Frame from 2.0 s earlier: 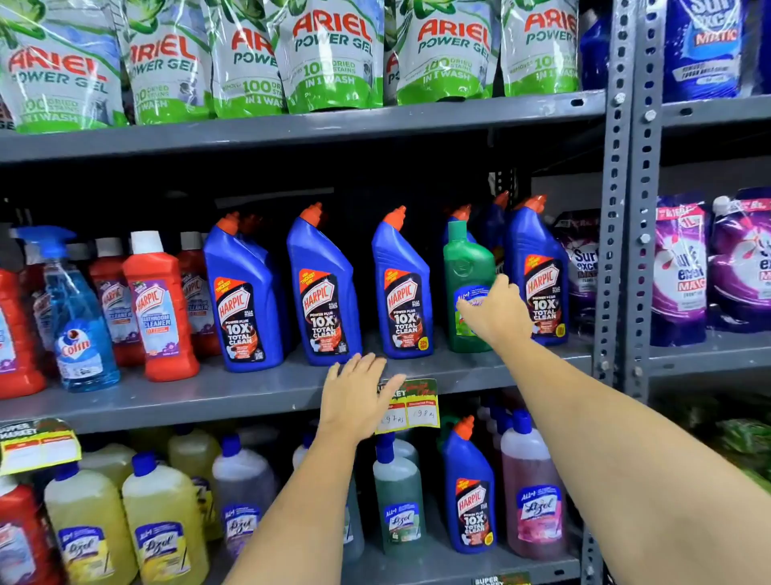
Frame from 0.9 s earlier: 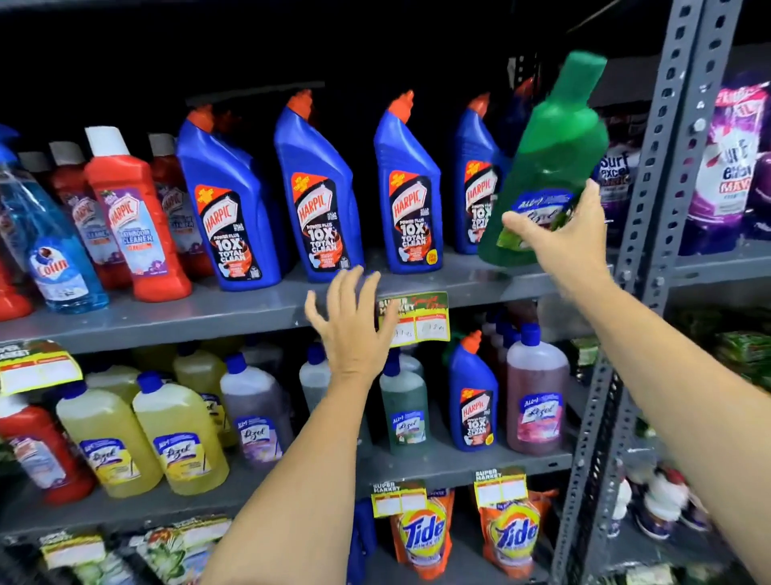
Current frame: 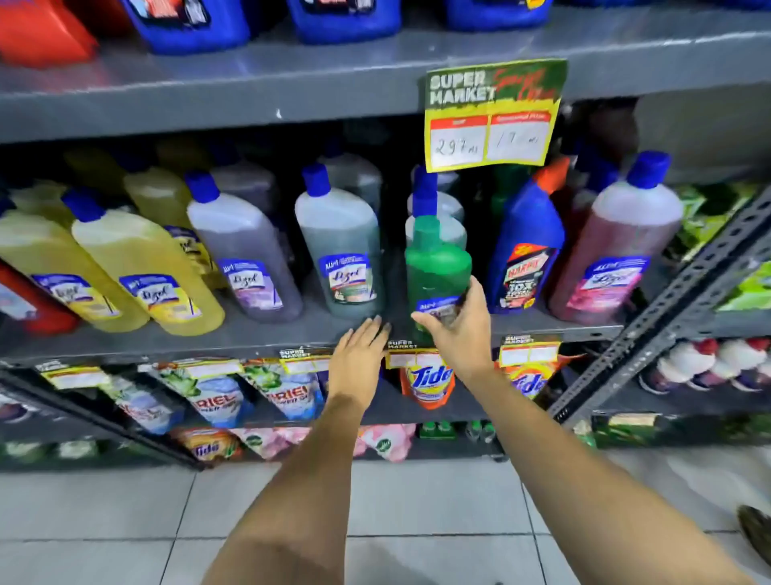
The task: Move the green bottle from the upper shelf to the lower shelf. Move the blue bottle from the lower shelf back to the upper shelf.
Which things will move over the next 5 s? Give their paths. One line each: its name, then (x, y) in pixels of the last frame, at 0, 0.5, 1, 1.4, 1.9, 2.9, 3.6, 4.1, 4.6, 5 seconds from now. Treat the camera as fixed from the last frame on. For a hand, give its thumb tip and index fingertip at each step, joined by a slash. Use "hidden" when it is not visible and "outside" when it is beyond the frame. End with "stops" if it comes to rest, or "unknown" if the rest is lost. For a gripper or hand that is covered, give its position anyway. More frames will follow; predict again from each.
blue Harpic bottle with orange cap: (526, 245) (526, 245) (526, 245) (521, 239) (692, 206) outside outside outside outside outside
left hand: (375, 355)/(384, 328) (385, 351)/(385, 331) (386, 347)/(384, 331) (383, 338)/(380, 314) (587, 4)/outside (577, 39)/(537, 41) (547, 27)/(544, 27) stops
right hand: (412, 316)/(450, 278) (408, 314)/(460, 277) (499, 229)/(575, 204) (491, 245)/(549, 205) (638, 190)/outside outside outside outside outside outside

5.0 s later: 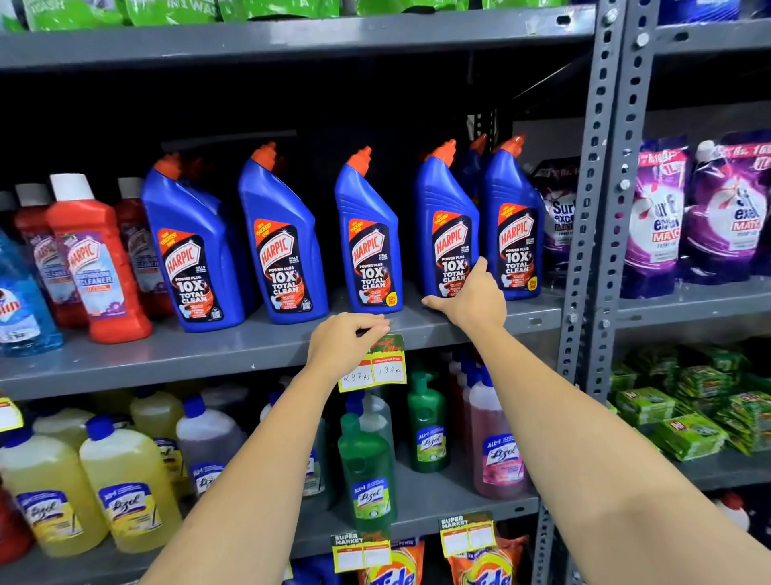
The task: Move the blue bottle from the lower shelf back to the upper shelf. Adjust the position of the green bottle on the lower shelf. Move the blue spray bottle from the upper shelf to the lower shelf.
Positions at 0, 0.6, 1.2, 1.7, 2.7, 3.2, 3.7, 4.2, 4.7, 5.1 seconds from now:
green Lizol bottle: (366, 475) (366, 475) (365, 463) (398, 456) (429, 442) (423, 444) (423, 444) hidden hidden hidden
blue Harpic bottle with orange cap: (447, 229) (459, 291) (459, 291) (459, 291) (459, 291) (459, 291) hidden hidden hidden hidden
left hand: (388, 322)/(391, 320) (337, 518)/(333, 511) (333, 539)/(332, 535) (336, 538)/(334, 525) (336, 536)/(334, 523) (332, 524)/(324, 519) (71, 398)/(78, 386) outside outside outside
right hand: (422, 299)/(481, 264) (408, 457)/(417, 444) (339, 515)/(394, 467) (377, 506)/(421, 470) (404, 487)/(447, 465) (403, 470)/(450, 451) (148, 363)/(150, 349) (1, 351)/(4, 341) (12, 350)/(23, 347) (14, 332)/(20, 331)

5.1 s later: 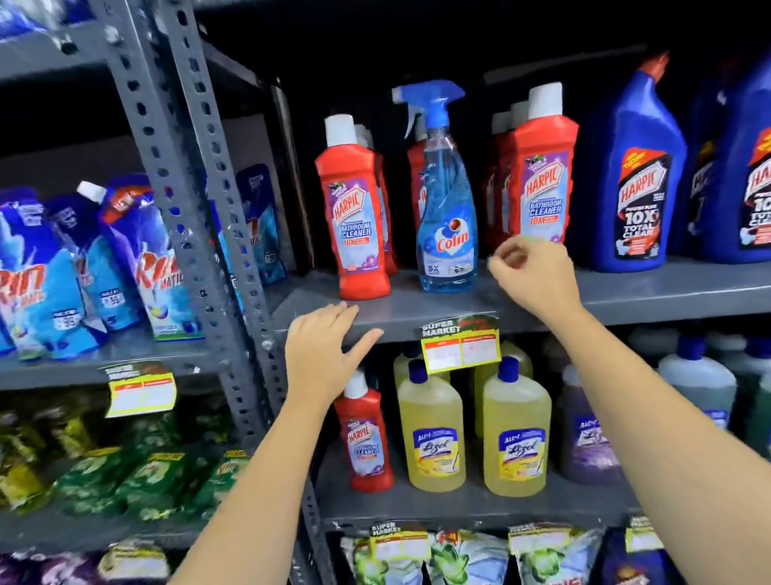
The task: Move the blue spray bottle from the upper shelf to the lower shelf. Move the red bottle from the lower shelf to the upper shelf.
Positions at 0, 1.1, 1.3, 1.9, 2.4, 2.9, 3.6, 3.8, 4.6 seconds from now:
blue Colin spray bottle: (445, 195) (469, 291) (459, 453) (448, 444) stops
red Harpic bottle with white cap: (364, 434) (364, 434) (364, 434) (364, 434) (364, 434) (364, 434) (364, 427) (363, 426) (454, 263)
left hand: (375, 331)/(354, 315) (373, 328)/(351, 312) (373, 326)/(350, 312) (361, 341)/(345, 314) (361, 336)/(347, 315) (359, 410)/(345, 378) (377, 564)/(358, 505) (377, 563)/(358, 503) (345, 374)/(355, 353)
right hand: (493, 263)/(494, 263) (438, 364)/(457, 332) (438, 497)/(458, 460) (432, 465)/(458, 448) (442, 501)/(472, 464) (455, 508)/(490, 468) (349, 443)/(379, 406) (347, 441)/(370, 419) (424, 301)/(446, 260)

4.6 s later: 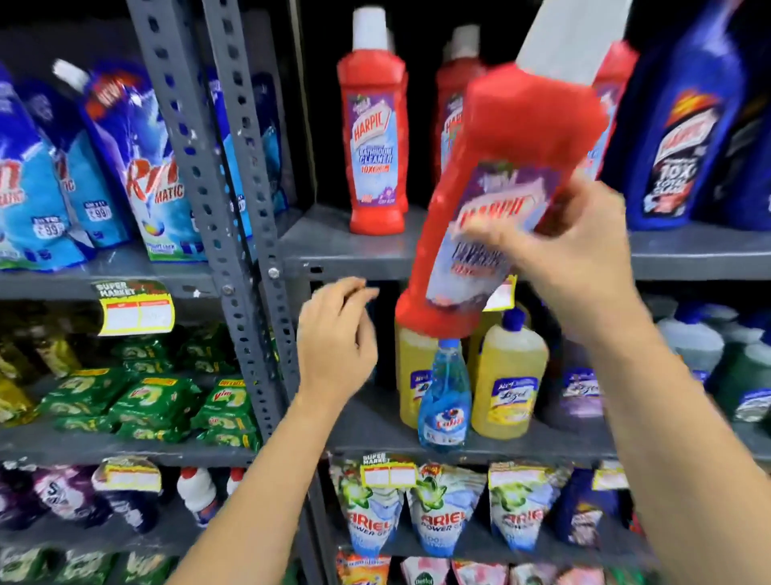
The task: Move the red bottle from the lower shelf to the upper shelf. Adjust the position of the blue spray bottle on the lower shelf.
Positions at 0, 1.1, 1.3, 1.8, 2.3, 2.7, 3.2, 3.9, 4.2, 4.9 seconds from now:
blue Colin spray bottle: (446, 392) (446, 392) (446, 392) (446, 392) (446, 392) (446, 392) (447, 382) (391, 372) (384, 373) (354, 362)
red Harpic bottle with white cap: (500, 193) (469, 136) (466, 136) (464, 136) (461, 169) stops
left hand: (357, 309)/(368, 290) (404, 255)/(395, 248) (404, 257)/(396, 249) (405, 255)/(397, 248) (399, 262)/(389, 236) (365, 443)/(350, 408) (334, 462)/(346, 425) (327, 468)/(346, 426) (327, 474)/(344, 426) (331, 479)/(343, 430)
right hand: (463, 231)/(492, 189) (453, 233)/(469, 205) (451, 232)/(468, 200) (459, 231)/(465, 201) (485, 218)/(504, 192) (464, 408)/(481, 389) (440, 434)/(462, 407) (382, 417)/(411, 404) (381, 388)/(411, 378) (353, 376)/(376, 360)

